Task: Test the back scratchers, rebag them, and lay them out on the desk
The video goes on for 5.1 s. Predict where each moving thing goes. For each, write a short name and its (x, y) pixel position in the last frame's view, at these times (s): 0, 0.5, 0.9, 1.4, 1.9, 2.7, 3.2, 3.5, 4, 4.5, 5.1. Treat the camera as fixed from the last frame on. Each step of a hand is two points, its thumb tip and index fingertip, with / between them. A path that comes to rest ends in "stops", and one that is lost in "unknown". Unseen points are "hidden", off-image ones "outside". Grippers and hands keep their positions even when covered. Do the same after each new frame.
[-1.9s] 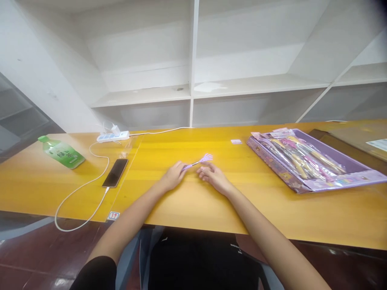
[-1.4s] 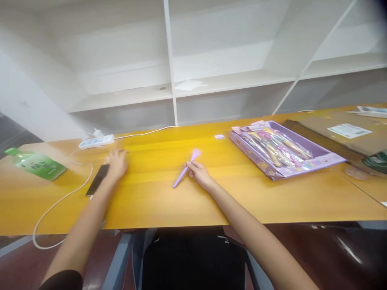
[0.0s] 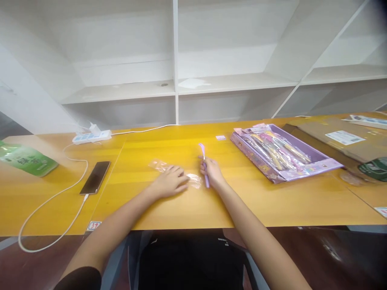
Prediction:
purple back scratcher: (205, 168) (195, 165) (191, 169) (194, 173) (199, 173) (200, 178) (200, 180) (199, 179) (197, 178) (195, 175) (192, 178)
clear plastic bag: (175, 173) (160, 169) (152, 180) (149, 184) (153, 180) (159, 172) (157, 176) (158, 176) (153, 176) stops
left hand: (188, 187)/(190, 181) (186, 183)/(191, 176) (185, 180)/(189, 174) (183, 176)/(187, 176) unknown
right hand: (201, 158)/(198, 157) (192, 165)/(188, 164) (191, 170)/(186, 172) (194, 175)/(188, 175) (201, 175)/(194, 175) (204, 181)/(197, 183) (204, 182)/(199, 185) (202, 182)/(196, 184) (200, 178)/(196, 178) (199, 176)/(199, 178) (193, 180)/(194, 179)

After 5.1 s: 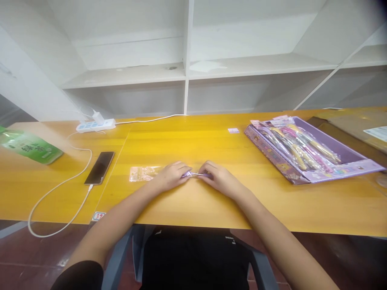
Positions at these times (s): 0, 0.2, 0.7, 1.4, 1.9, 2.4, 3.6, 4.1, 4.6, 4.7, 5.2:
purple back scratcher: (200, 174) (198, 173) (194, 172) (191, 171) (187, 172) (182, 174) (173, 176) (169, 175) (164, 169) (167, 170) (176, 167)
clear plastic bag: (158, 173) (157, 171) (157, 170) (157, 167) (158, 169) (161, 172) (164, 173) (168, 175) (163, 169) (166, 170) (175, 167)
left hand: (190, 176)/(192, 172) (186, 173)/(188, 169) (187, 174)/(190, 170) (183, 177)/(184, 168) (182, 177)/(183, 170) (189, 178)/(189, 175) (191, 181)/(194, 183) (195, 183)/(196, 186) (185, 170)/(185, 170) (187, 171)/(186, 170) (188, 169)/(189, 168)
right hand: (201, 176)/(202, 175) (214, 178)/(213, 173) (212, 174)/(211, 174) (212, 174)/(211, 174) (209, 175)/(208, 176) (201, 177)/(204, 176) (199, 183)/(199, 183) (197, 182)/(201, 183) (203, 184)/(193, 168) (196, 186)/(191, 171) (201, 174)/(202, 175)

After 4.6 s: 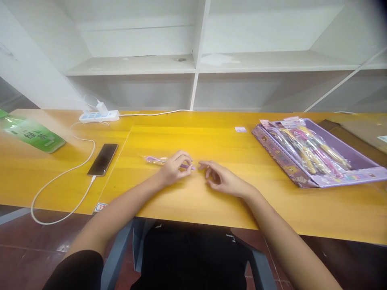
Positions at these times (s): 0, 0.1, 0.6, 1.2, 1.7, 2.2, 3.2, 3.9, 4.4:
purple back scratcher: (170, 164) (172, 165) (182, 162) (191, 156) (196, 158) (194, 159) (192, 159) (191, 159) (193, 152)
clear plastic bag: (169, 164) (171, 165) (180, 162) (189, 154) (195, 157) (194, 157) (191, 158) (190, 158) (190, 150)
left hand: (192, 166)/(191, 166) (193, 167)/(192, 166) (193, 166)/(195, 164) (198, 174)/(197, 161) (201, 174)/(198, 173) (200, 173)/(194, 174) (198, 165)/(195, 165) (200, 172)/(191, 172) (201, 174)/(192, 170)
right hand: (208, 181)/(199, 165) (201, 182)/(196, 168) (208, 171)/(208, 172) (205, 171)/(207, 171) (204, 170)/(205, 174) (202, 171)/(204, 174) (202, 170)/(205, 172) (200, 172)/(206, 173) (198, 176)/(197, 170)

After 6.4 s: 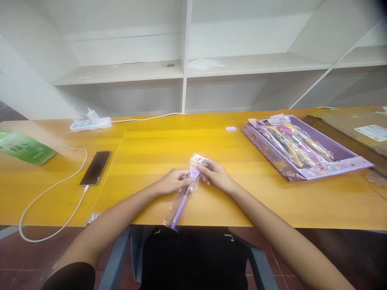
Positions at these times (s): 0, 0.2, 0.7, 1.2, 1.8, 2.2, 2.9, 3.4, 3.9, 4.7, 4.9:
purple back scratcher: (184, 198) (190, 202) (191, 208) (190, 210) (191, 210) (191, 210) (191, 210) (195, 215) (196, 215) (192, 206) (193, 206)
clear plastic bag: (184, 196) (189, 199) (190, 205) (190, 207) (190, 207) (191, 206) (191, 207) (194, 211) (195, 212) (191, 201) (192, 202)
left hand: (196, 179)/(194, 181) (191, 171)/(191, 160) (191, 173)/(194, 166) (189, 169)/(188, 171) (189, 173)/(191, 168) (189, 173)/(191, 168) (189, 170)/(189, 169) (184, 163)/(182, 164) (188, 166)/(191, 164) (183, 164)/(187, 156) (184, 164)/(188, 157)
right hand: (197, 167)/(197, 166) (195, 169)/(194, 168) (194, 174)/(192, 170) (193, 176)/(190, 167) (194, 176)/(190, 167) (194, 176)/(191, 166) (194, 176)/(190, 166) (193, 179)/(191, 165) (193, 178)/(188, 162) (223, 135)/(230, 127) (224, 134)/(229, 129)

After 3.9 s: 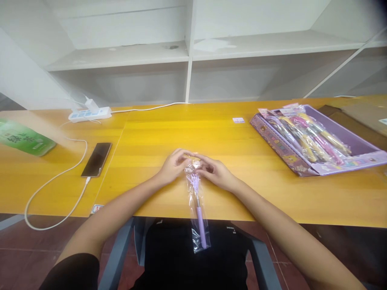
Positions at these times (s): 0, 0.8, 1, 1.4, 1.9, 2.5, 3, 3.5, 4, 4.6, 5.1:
purple back scratcher: (199, 209) (195, 199) (196, 200) (195, 200) (196, 202) (196, 203) (196, 202) (196, 203) (196, 204) (196, 205) (194, 203)
clear plastic bag: (198, 205) (194, 195) (195, 195) (194, 196) (194, 198) stops
small purple label card: (238, 120) (238, 120) (235, 124) (235, 125) (239, 127) (209, 138) (198, 146) (196, 150) (195, 150) (191, 156) (189, 160)
left hand: (191, 159)/(194, 157) (186, 157)/(190, 148) (186, 157)/(191, 149) (187, 157)/(191, 149) (186, 157)/(192, 149) (175, 147)/(193, 148) (170, 143)/(191, 148) stops
right hand: (196, 171)/(191, 155) (229, 126)/(236, 117) (229, 125)/(235, 120) (230, 126)/(235, 126) (230, 129)/(235, 128) (203, 140)/(208, 138) (198, 149)/(201, 148) (199, 149)/(202, 152) (198, 150)/(200, 152) (196, 154)/(197, 156) (196, 159)/(189, 156)

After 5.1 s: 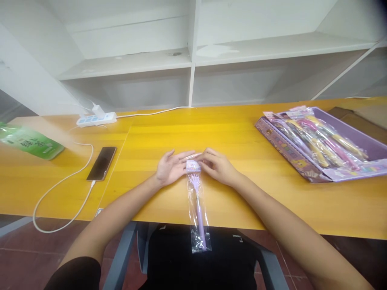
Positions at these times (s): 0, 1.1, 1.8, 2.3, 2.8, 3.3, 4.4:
purple back scratcher: (198, 209) (196, 207) (192, 212) (192, 208) (193, 211) (194, 207) (201, 182)
clear plastic bag: (198, 205) (196, 204) (191, 209) (192, 206) (192, 207) (193, 204) (200, 181)
small purple label card: (193, 166) (194, 165) (193, 169) (192, 167) (192, 167) (193, 163) (185, 149)
left hand: (176, 149)/(195, 153) (192, 161)/(191, 158) (192, 163)/(191, 164) (192, 160)/(189, 160) (195, 165)/(188, 162) (195, 166)/(188, 165) (184, 152)/(181, 152)
right hand: (200, 163)/(193, 161) (196, 159)/(197, 160) (203, 160)/(199, 171) (194, 157)/(201, 169) (191, 169)/(196, 173) (192, 165)/(196, 169) (191, 171)/(199, 174)

